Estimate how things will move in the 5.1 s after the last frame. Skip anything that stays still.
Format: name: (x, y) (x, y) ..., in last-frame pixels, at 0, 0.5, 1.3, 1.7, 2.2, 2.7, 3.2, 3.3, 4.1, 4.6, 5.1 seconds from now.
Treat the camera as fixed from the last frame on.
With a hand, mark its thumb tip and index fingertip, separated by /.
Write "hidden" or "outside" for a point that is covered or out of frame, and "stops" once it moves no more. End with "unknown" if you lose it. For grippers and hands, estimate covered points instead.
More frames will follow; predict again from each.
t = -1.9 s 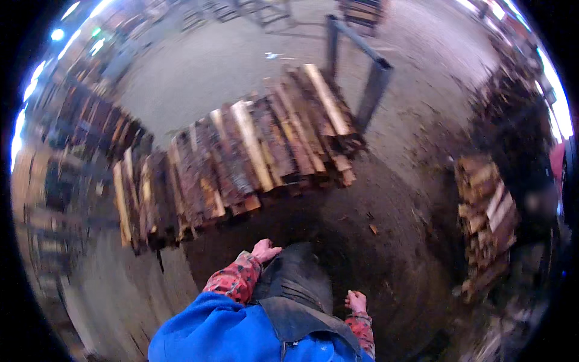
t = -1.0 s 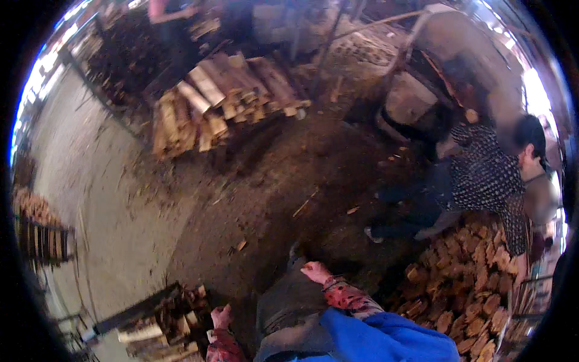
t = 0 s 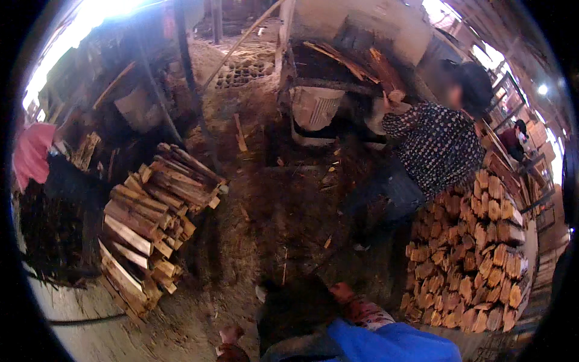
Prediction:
pale flat wood plank: hidden hidden hidden hidden hidden (355, 64) (352, 75) (351, 78) (350, 70) (348, 67) (340, 66)
left hand: (233, 320)/(237, 325) (230, 281)/(230, 287) (243, 225)/(242, 233) (242, 176)/(241, 185) (254, 194)/(251, 202) (261, 179)/(260, 183) (255, 157)/(255, 161) (255, 158)/(255, 163) (269, 160)/(267, 167) (266, 170)/(265, 175) (265, 153)/(264, 159)
right hand: (328, 289)/(330, 291) (333, 276)/(336, 278) (331, 219)/(332, 215) (328, 182)/(330, 184) (339, 85)/(346, 77) (335, 84)/(342, 77) (367, 96)/(374, 90) (370, 103)/(376, 96) (364, 97)/(368, 89) (360, 80)/(369, 74) (346, 79)/(357, 74)

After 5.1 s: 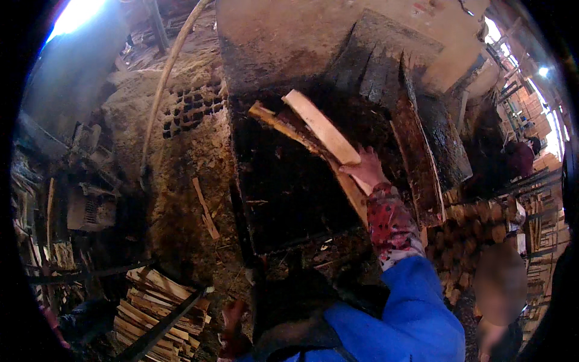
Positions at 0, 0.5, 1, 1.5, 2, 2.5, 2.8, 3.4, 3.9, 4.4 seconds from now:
bundle of bark-edged wood slabs: (327, 158) (278, 202) (282, 210) (288, 200) (287, 196) (285, 185) (286, 183) (291, 185) (293, 182) (293, 188)
pale flat wood plank: (329, 138) (289, 190) (291, 201) (300, 196) (290, 187) (283, 186) (283, 184) (288, 192) hidden hidden
narrow bark-covered wood strip: hidden hidden hidden hidden (342, 196) (338, 198) (322, 173) (296, 173) (299, 172) (296, 181)
left hand: (242, 303)/(242, 304) (277, 261)/(278, 258) (287, 251)/(295, 253) (291, 231)/(285, 228) (295, 206)/(288, 202) (284, 201)/(279, 195) (284, 198)/(279, 194) (284, 195)/(286, 188) (302, 199)/(289, 190) (303, 200)/(290, 194)
right hand: (340, 169)/(358, 142) (302, 226)/(324, 196) (310, 249)/(325, 223) (302, 244)/(310, 223) (301, 228)/(311, 207) (347, 212)/(351, 201) (342, 202)/(343, 193) (297, 190)/(305, 175) (308, 213)/(318, 197) (349, 195)/(361, 181)

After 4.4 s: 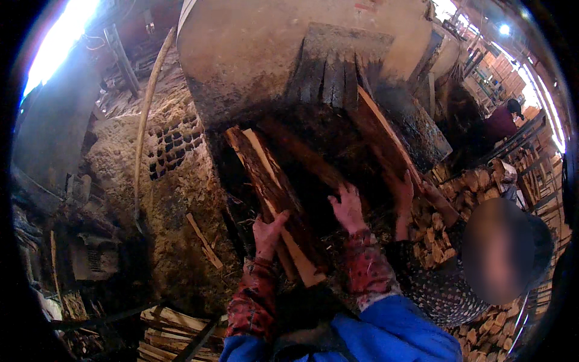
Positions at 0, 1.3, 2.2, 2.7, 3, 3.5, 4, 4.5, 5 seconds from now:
bundle of bark-edged wood slabs: (273, 204) (271, 207) (276, 205) (271, 197) (280, 194) (280, 194) (274, 199) stops
narrow bark-covered wood strip: (277, 197) (275, 199) (276, 200) (268, 191) (275, 185) (277, 190) (273, 195) stops
wood slab with pale sawn face: (315, 165) (298, 191) (298, 191) hidden hidden hidden hidden hidden hidden
reddish bark slab: hidden (386, 166) (337, 184) (289, 180) (294, 177) (298, 182) (297, 190) stops
left hand: (287, 213)/(275, 210) (276, 216)/(267, 209) (280, 215)/(272, 214) (287, 212)/(278, 212) (290, 211)/(284, 210) (284, 211)/(280, 211) (281, 214)/(276, 213) stops
right hand: (330, 198)/(339, 183) (385, 196)/(395, 177) (346, 220)/(350, 200) (304, 207)/(305, 189) (303, 240)/(310, 215) (301, 242)/(308, 218) (298, 245)/(305, 221) stops

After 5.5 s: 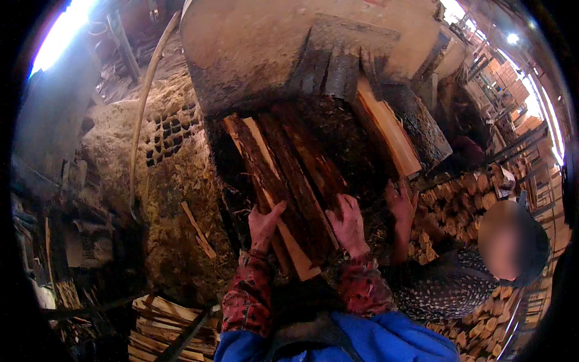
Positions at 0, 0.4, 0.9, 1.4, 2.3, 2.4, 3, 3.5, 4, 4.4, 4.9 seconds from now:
wide reddish bark slab: (318, 165) (325, 168) (324, 174) (292, 177) (293, 177) (294, 178) (293, 179) (293, 180) (293, 179) (299, 183) (295, 184)
dark narrow bark slab: hidden hidden hidden hidden hidden hidden hidden (367, 179) (367, 179) (345, 175) (329, 177)
right hand: (330, 213)/(340, 196) (338, 216)/(359, 193) (345, 213)/(351, 209) (323, 234)/(326, 225) (309, 239)/(320, 218) (310, 239)/(321, 217) (310, 238)/(320, 218) (308, 239)/(319, 219) (313, 237)/(320, 218) (381, 214)/(393, 190) (347, 232)/(356, 218)

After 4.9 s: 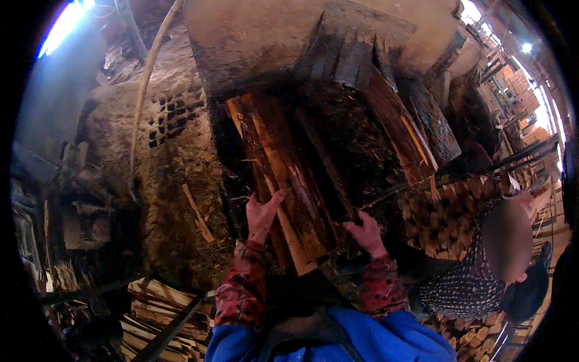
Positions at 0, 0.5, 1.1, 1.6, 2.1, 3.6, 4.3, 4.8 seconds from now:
dark narrow bark slab: (329, 167) (302, 160) (310, 160) (314, 160) (311, 155) hidden hidden hidden
dark bark slab: hidden hidden hidden hidden hidden (342, 149) (334, 158) (296, 163)
right hand: (345, 225)/(355, 210) (319, 207)/(330, 194) (303, 220)/(319, 199) (301, 221)/(318, 198) (317, 209)/(327, 190) (374, 200)/(390, 174) (348, 229)/(357, 211) (308, 239)/(331, 207)

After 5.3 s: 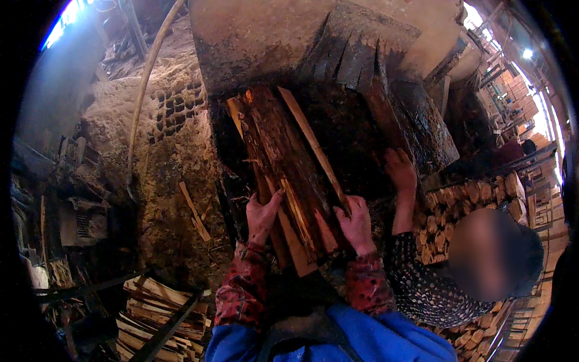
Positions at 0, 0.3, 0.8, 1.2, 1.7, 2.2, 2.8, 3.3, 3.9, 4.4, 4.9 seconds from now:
tan narrow wood slat: (315, 147) (309, 143) (310, 145) (314, 151) (317, 155) (317, 155) (305, 153) hidden hidden hidden hidden
bark-backed wood slat: hidden hidden hidden (344, 150) (337, 164) (343, 168) (322, 145) (324, 153) stops
right hand: (338, 211)/(345, 198) (337, 208)/(339, 194) (336, 210)/(336, 191) (335, 218)/(337, 207) (350, 204)/(360, 187) (350, 213)/(366, 190) (322, 191)/(329, 177) (307, 222)/(322, 194) (341, 205)/(352, 190) (343, 206)/(350, 188) (346, 203)/(354, 187)

